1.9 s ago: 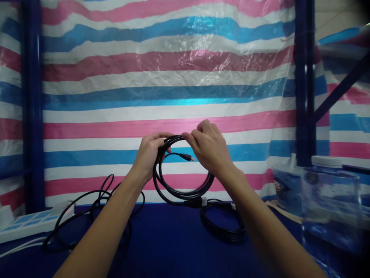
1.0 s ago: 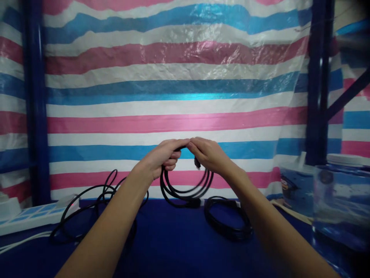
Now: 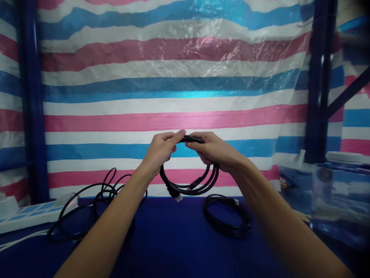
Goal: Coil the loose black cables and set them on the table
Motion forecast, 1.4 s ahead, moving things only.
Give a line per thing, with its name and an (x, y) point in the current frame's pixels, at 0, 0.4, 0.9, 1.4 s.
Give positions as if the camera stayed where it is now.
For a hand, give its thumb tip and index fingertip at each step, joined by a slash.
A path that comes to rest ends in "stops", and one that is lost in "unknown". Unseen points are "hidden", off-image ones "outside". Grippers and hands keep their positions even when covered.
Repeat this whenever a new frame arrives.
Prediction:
black HDMI cable: (189, 167) (186, 155) (190, 168) (193, 136)
left hand: (186, 131)/(183, 142) (172, 123)/(169, 139) (186, 134)/(187, 139) (154, 127)/(166, 135)
right hand: (186, 143)/(185, 145) (191, 141)/(190, 140) (185, 145)/(186, 149) (214, 110)/(213, 129)

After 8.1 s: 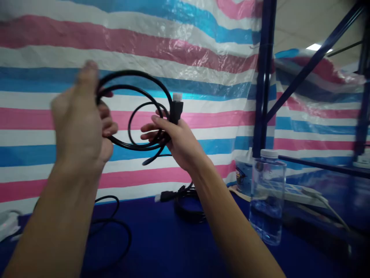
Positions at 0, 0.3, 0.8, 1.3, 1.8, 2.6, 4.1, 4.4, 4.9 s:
black HDMI cable: (138, 114) (160, 122) (178, 141) (161, 149) (175, 173) (171, 159) (165, 154) (170, 141) (160, 155)
right hand: (147, 116)/(150, 120) (178, 106)/(177, 117) (169, 124)/(170, 133) (167, 135)/(166, 139) (176, 128)/(170, 116) (174, 127)/(169, 117) (165, 133)/(165, 138) (176, 123)/(174, 117) (170, 142)/(171, 144)

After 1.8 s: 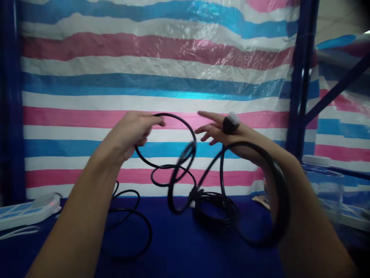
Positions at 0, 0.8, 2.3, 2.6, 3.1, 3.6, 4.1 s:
black HDMI cable: (202, 174) (197, 159) (191, 153) (195, 141) (185, 154) (198, 137) (197, 131)
left hand: (166, 120)/(163, 125) (190, 117)/(185, 129) (177, 113)/(180, 130) (178, 136)/(180, 143) (195, 132)/(181, 144) (197, 129)/(198, 132) (181, 126)/(182, 123)
right hand: (206, 127)/(197, 115) (200, 126)/(194, 116) (192, 132)/(191, 136) (204, 121)/(201, 116) (194, 141)/(195, 144) (200, 128)/(203, 130) (203, 133)/(195, 135)

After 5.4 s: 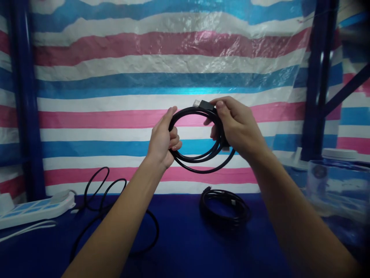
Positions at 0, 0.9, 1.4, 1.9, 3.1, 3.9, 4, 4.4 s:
black HDMI cable: (201, 137) (195, 138) (207, 141) (198, 132) (226, 199) (214, 193) stops
black HDMI cable: (114, 210) (114, 210) (114, 210) (114, 210) (114, 210) (114, 210) (114, 210) (111, 200)
left hand: (175, 107)/(180, 110) (190, 116)/(187, 114) (217, 133)/(209, 147) (187, 124)/(173, 137) (214, 194)/(208, 183) (106, 212)/(107, 181) (108, 209)/(102, 182) (114, 191)/(101, 174)
right hand: (216, 100)/(208, 106) (201, 131)/(204, 129) (209, 128)/(212, 134) (197, 128)/(202, 123) (219, 189)/(218, 184) (164, 198)/(157, 178) (129, 229)/(127, 179) (128, 195)/(121, 177)

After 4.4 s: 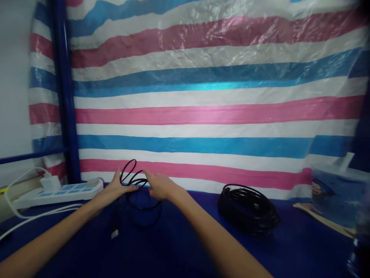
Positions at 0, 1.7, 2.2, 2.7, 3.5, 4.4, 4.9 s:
black HDMI cable: (138, 193) (210, 153) (205, 154) (208, 147) (210, 120) (216, 134) (211, 115)
left hand: (138, 184)/(126, 168) (230, 155)/(218, 160) (203, 135)/(188, 146) (203, 114)/(194, 135) (172, 89)/(177, 125) (201, 118)/(172, 145) (188, 105)/(164, 122)
right hand: (152, 190)/(144, 172) (204, 138)/(203, 141) (201, 142)/(214, 156) (208, 108)/(207, 129) (244, 77)/(221, 105) (237, 72)/(243, 118) (213, 88)/(250, 117)

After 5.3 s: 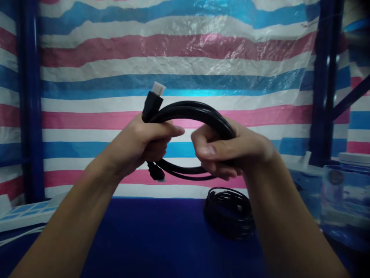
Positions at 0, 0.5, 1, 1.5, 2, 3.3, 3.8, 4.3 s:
black HDMI cable: (188, 139) (179, 137) (181, 135) (183, 138) (180, 116) (194, 180) (219, 195) (231, 208)
right hand: (196, 153)/(216, 169) (186, 141)/(188, 148) (188, 141)/(188, 147) (185, 138)/(185, 145) (193, 109)/(181, 105) (188, 149)/(178, 148) (214, 181)/(211, 178) (220, 194)/(223, 193)

